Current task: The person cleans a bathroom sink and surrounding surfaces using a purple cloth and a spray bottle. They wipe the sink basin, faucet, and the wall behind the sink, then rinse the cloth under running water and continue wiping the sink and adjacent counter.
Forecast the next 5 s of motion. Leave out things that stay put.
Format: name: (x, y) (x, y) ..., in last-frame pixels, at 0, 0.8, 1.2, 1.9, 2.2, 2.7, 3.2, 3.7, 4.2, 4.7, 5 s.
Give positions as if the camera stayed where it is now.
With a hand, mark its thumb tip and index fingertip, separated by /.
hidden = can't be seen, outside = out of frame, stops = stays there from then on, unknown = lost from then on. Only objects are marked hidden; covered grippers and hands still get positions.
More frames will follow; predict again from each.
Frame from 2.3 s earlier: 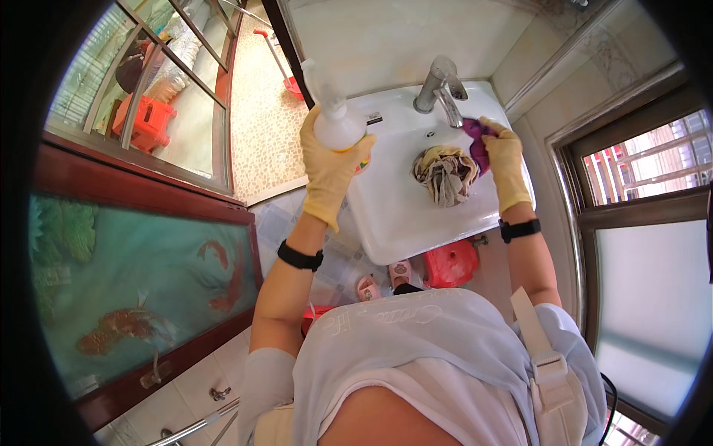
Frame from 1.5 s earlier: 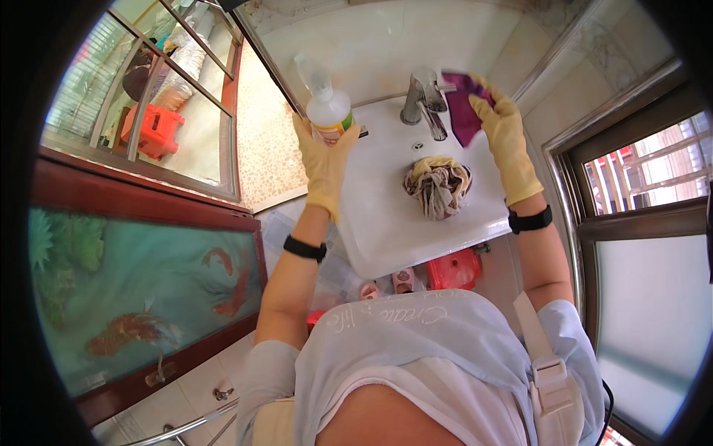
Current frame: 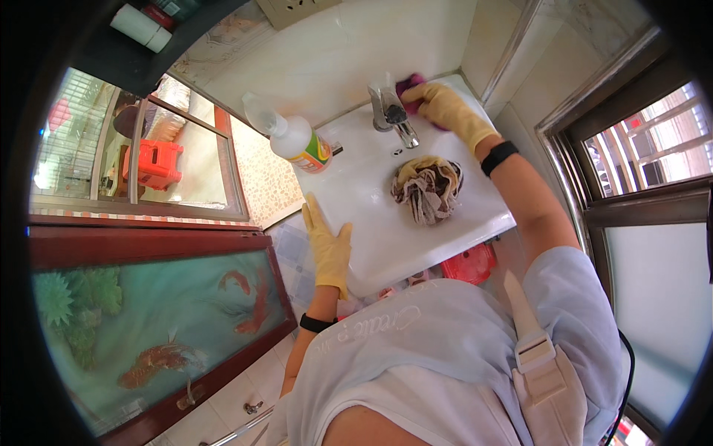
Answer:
purple cloth: (411, 91) (457, 74) (480, 25) (558, 7) (494, 77) (536, 30) (476, 54) (538, 66) (529, 93) (570, 33) (542, 65)
right hand: (421, 113)/(402, 101) (441, 89)/(442, 84) (473, 45)/(469, 39) (563, 16)/outside (497, 75)/(504, 69) (542, 32)/(551, 22) (489, 49)/(491, 50) (551, 61)/(539, 45) (550, 86)/(553, 85) (554, 53)/(553, 33) (538, 85)/(535, 76)

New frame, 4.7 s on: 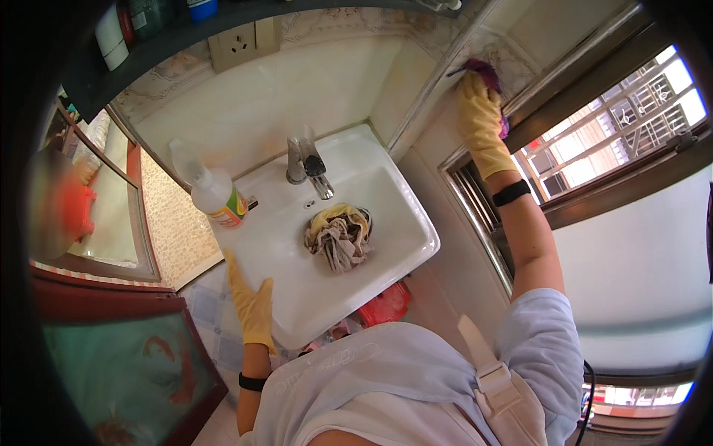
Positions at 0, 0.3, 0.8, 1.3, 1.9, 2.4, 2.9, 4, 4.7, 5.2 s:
purple cloth: (481, 78) (450, 109) (457, 120) (518, 37) (522, 12) hidden (479, 64) (485, 87) (454, 118) (484, 67)
right hand: (464, 97)/(465, 80) (445, 128)/(443, 120) (456, 134)/(452, 116) (513, 54)/(516, 26) (522, 36)/(518, 10) unknown

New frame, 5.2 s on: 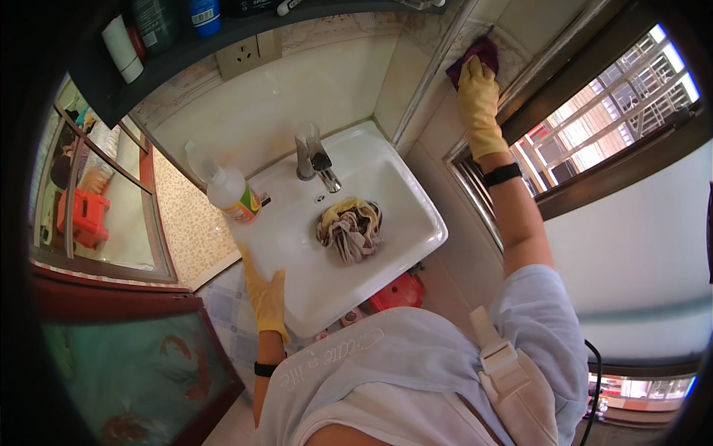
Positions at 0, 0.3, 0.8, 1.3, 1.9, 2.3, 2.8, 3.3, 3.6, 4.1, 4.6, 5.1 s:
purple cloth: (475, 58) (448, 89) (445, 73) (391, 153) (426, 112) (432, 135) (438, 163) (474, 202) (456, 185) (513, 267) (515, 288) (540, 375)
left hand: (279, 275)/(244, 246) (278, 275)/(242, 247) (279, 274)/(242, 244) (278, 274)/(240, 243) (278, 274)/(239, 242) (279, 275)/(240, 244) (280, 271)/(242, 240) (277, 270)/(239, 242) (272, 269)/(237, 240) (273, 264)/(237, 235) (269, 260)/(237, 231) (268, 258)/(235, 232)
right hand: (468, 70)/(469, 57) (440, 102)/(445, 101) (447, 70)/(462, 57) (392, 146)/(393, 147) (422, 130)/(420, 126) (401, 158)/(404, 158) (445, 161)/(448, 164) (476, 206)/(474, 204) (462, 191)/(462, 192) (511, 274)/(511, 274) (519, 296)/(522, 289) (545, 376)/(548, 375)

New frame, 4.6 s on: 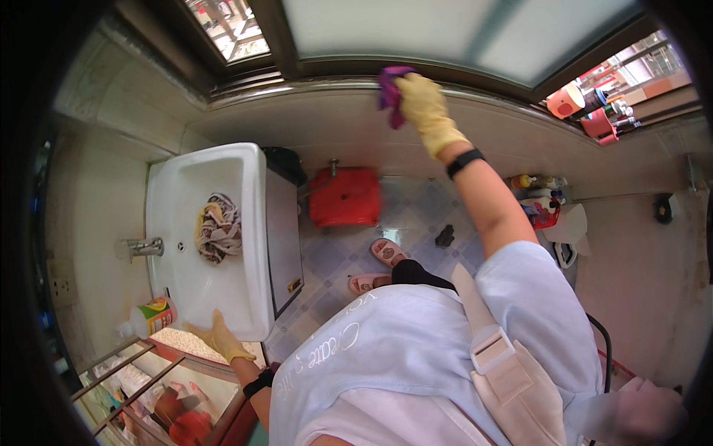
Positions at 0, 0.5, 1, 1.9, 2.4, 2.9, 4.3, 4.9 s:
purple cloth: (392, 91) (533, 133) (342, 125) (213, 111) (224, 135) (235, 160) (205, 213) (202, 219)
bundle of brown-patterned and yellow rags: (218, 227) (218, 227) (218, 227) (218, 227) (218, 227) (218, 227) (229, 284) (225, 317)
left hand: (214, 311)/(186, 322) (212, 312)/(186, 323) (211, 314)/(182, 326) (217, 311)/(189, 324) (218, 310)/(187, 324) (219, 308)/(189, 323) (229, 298)/(221, 295) (233, 335)/(218, 332)
right hand: (405, 93)/(401, 85) (538, 129)/(541, 126) (359, 123)/(357, 109) (221, 103)/(219, 100) (218, 121)/(209, 124) (239, 152)/(235, 155) (215, 220)/(207, 218) (206, 213)/(205, 211)

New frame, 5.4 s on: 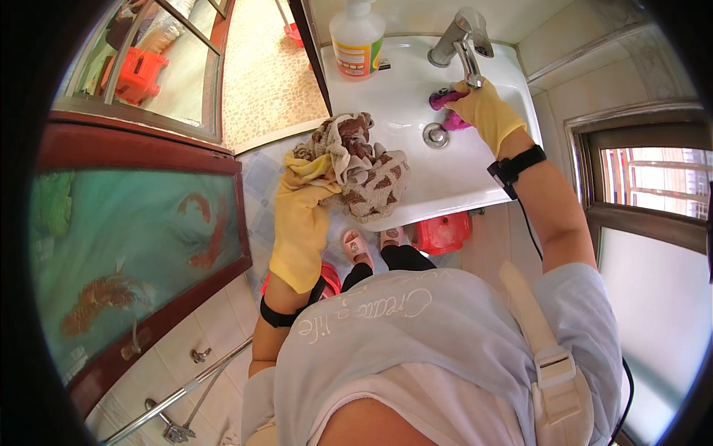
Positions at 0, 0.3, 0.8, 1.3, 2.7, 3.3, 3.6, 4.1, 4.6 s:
purple cloth: (448, 108) (428, 96) (373, 100) (423, 137) (382, 143) (385, 168) (372, 148) (369, 191) (417, 183)
bundle of brown-patterned and yellow rags: (354, 165) (350, 164) (355, 165) (378, 161) (274, 179) (297, 101) (323, 94) (322, 92) (357, 108)
left hand: (329, 193)/(336, 181) (324, 186)/(319, 161) (348, 173)/(332, 142) (387, 211)/(357, 142) (266, 199)/(263, 181) (284, 104)/(293, 89) (310, 94)/(306, 76) (316, 92)/(310, 75) (346, 108)/(351, 94)
right hand: (446, 99)/(453, 98) (418, 109)/(418, 104) (370, 116)/(375, 116) (412, 165)/(408, 161) (377, 149)/(374, 143) (387, 170)/(380, 163) (363, 134)/(356, 118) (383, 184)/(361, 176) (422, 209)/(404, 193)

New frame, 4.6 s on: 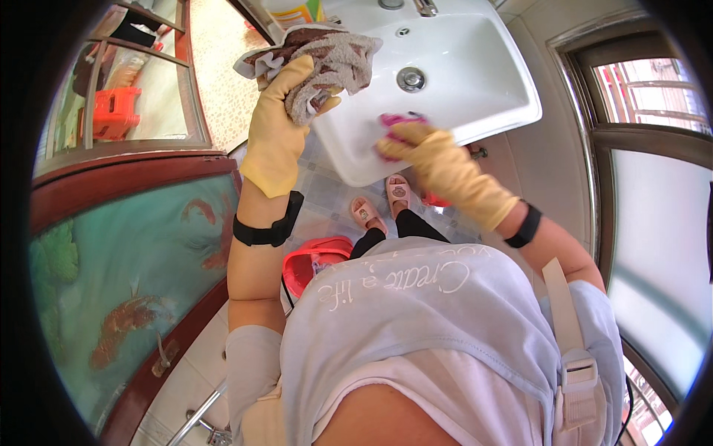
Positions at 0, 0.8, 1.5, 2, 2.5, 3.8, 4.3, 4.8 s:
purple cloth: (401, 127) (483, 118) (414, 142) (474, 98) (470, 102) (459, 69) (437, 37) (401, 58)
bundle of brown-patterned and yellow rags: (316, 65) (327, 78) (344, 82) (359, 88) (355, 91) (363, 82) (368, 78) (346, 83)
left hand: (300, 66)/(305, 52) (335, 83)/(328, 65) (352, 109)/(318, 57) (355, 111)/(348, 66) (345, 114)/(339, 66) (367, 102)/(354, 65) (360, 110)/(343, 71) (365, 100)/(336, 66)
right hand: (413, 153)/(390, 141) (494, 154)/(488, 151) (435, 166)/(431, 161) (450, 128)/(450, 118) (471, 127)/(476, 124) (465, 69)/(463, 66) (432, 35)/(430, 34) (394, 85)/(393, 83)

